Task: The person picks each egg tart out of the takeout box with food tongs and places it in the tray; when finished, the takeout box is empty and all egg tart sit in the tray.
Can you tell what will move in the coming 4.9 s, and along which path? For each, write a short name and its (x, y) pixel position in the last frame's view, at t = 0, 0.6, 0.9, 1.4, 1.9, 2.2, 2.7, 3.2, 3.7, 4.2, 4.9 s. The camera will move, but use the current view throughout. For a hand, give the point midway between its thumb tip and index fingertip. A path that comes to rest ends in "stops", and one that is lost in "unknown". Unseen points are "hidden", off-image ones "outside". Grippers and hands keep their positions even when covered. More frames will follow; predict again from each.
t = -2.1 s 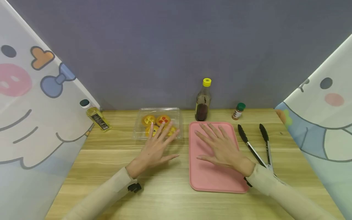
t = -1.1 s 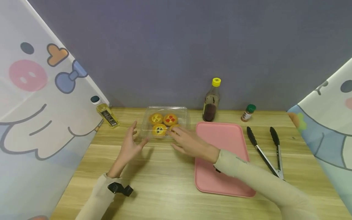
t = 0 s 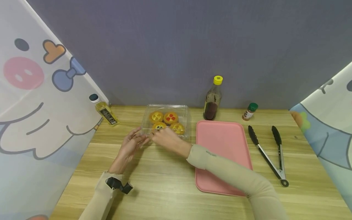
clear plastic takeout box: (166, 122) (165, 122) (167, 125) (169, 130) (169, 131) (170, 132) (169, 132) (168, 132) (168, 132) (167, 131) (167, 136)
egg tart with blueberries: (159, 128) (159, 128) (161, 131) (163, 137) (163, 140) (163, 140) (163, 140) (163, 140) (163, 140) (163, 141) (160, 149)
egg tart with yellow fruit: (156, 117) (156, 117) (157, 120) (159, 126) (158, 127) (158, 127) (158, 127) (158, 127) (158, 127) (158, 129) (156, 135)
egg tart with red fruit: (171, 118) (171, 118) (172, 121) (174, 127) (174, 128) (174, 128) (174, 128) (174, 128) (174, 128) (173, 129) (172, 136)
egg tart with yellow fruit: (177, 129) (177, 129) (178, 133) (181, 139) (182, 141) (182, 141) (182, 141) (182, 141) (182, 141) (181, 142) (180, 150)
left hand: (140, 133) (140, 134) (140, 138) (140, 146) (141, 147) (141, 148) (141, 148) (142, 147) (140, 139) (142, 128) (141, 134)
right hand: (154, 136) (148, 138) (148, 140) (145, 147) (143, 150) (144, 149) (144, 146) (150, 135) (173, 130) (189, 122) (191, 116)

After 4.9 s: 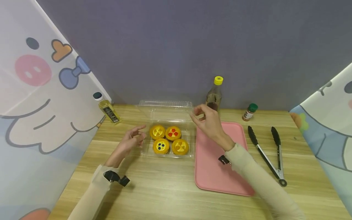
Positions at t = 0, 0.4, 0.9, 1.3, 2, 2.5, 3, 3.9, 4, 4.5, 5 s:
clear plastic takeout box: (168, 134) (167, 136) (168, 138) (168, 140) stops
egg tart with blueberries: (161, 147) (160, 153) (160, 157) stops
egg tart with yellow fruit: (157, 133) (156, 138) (156, 141) stops
egg tart with red fruit: (173, 134) (172, 140) (173, 143) stops
egg tart with yellow fruit: (180, 147) (179, 155) (180, 158) stops
left hand: (142, 132) (141, 137) stops
right hand: (192, 115) (195, 118) (194, 126) (195, 128) (198, 129) (213, 134) (245, 143) (282, 154) (281, 153) (278, 152) (279, 155)

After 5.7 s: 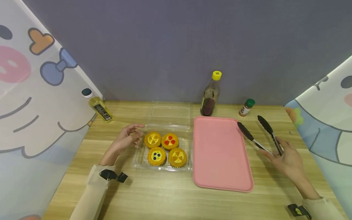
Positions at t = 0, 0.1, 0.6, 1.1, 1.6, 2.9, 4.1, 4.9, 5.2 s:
black-tipped metal tongs: (268, 143) (265, 142) (245, 141) (225, 139) (208, 142) (183, 141) (175, 137) (176, 138) (178, 139)
right hand: (274, 146) (271, 144) (250, 144) (228, 142) (209, 145) (182, 144) (175, 140) (175, 142) (179, 142)

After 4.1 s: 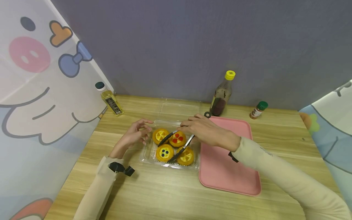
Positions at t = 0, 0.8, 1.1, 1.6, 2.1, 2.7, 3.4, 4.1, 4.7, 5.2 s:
black-tipped metal tongs: (184, 135) (184, 137) (186, 137) (190, 138) (212, 131) (232, 127) (242, 125) (238, 125) (237, 123) (227, 128)
egg tart with blueberries: (165, 153) (165, 153) (165, 153) (165, 148) (184, 135) (204, 128) (216, 125) (212, 124) stops
right hand: (184, 138) (183, 140) (187, 141) (192, 141) (214, 133) (236, 130) (246, 127) (240, 127) (241, 126) (230, 131)

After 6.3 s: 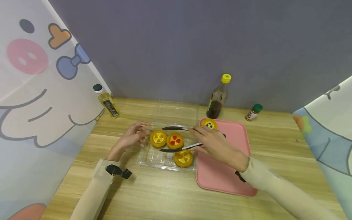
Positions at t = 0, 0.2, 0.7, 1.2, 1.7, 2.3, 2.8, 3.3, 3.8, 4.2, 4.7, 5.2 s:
black-tipped metal tongs: (190, 137) (187, 137) (182, 138) (181, 140) (182, 139) (181, 139) (181, 139) (184, 139) (196, 139) (214, 137) (234, 135) (251, 136)
egg tart with yellow fruit: (158, 139) (158, 139) (158, 139) (158, 143) (158, 143) (158, 143) (158, 143) (159, 140) (172, 138) (188, 132) (210, 128) (228, 128)
right hand: (189, 140) (185, 140) (178, 140) (178, 142) (178, 143) (177, 142) (178, 143) (181, 142) (197, 142) (215, 141) (238, 139) (257, 141)

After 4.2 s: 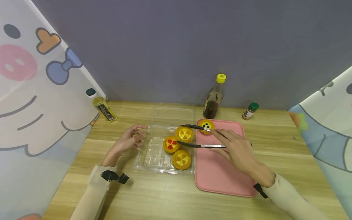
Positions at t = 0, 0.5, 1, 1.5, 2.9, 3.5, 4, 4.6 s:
black-tipped metal tongs: (211, 138) (231, 135) (248, 136) (253, 139) (244, 137) (216, 141) (199, 144) (193, 144)
egg tart with yellow fruit: (184, 134) (206, 129) (225, 129) (229, 131) stops
right hand: (212, 142) (235, 139) (254, 141) (258, 142) (248, 140) (218, 145) (200, 148) (192, 147)

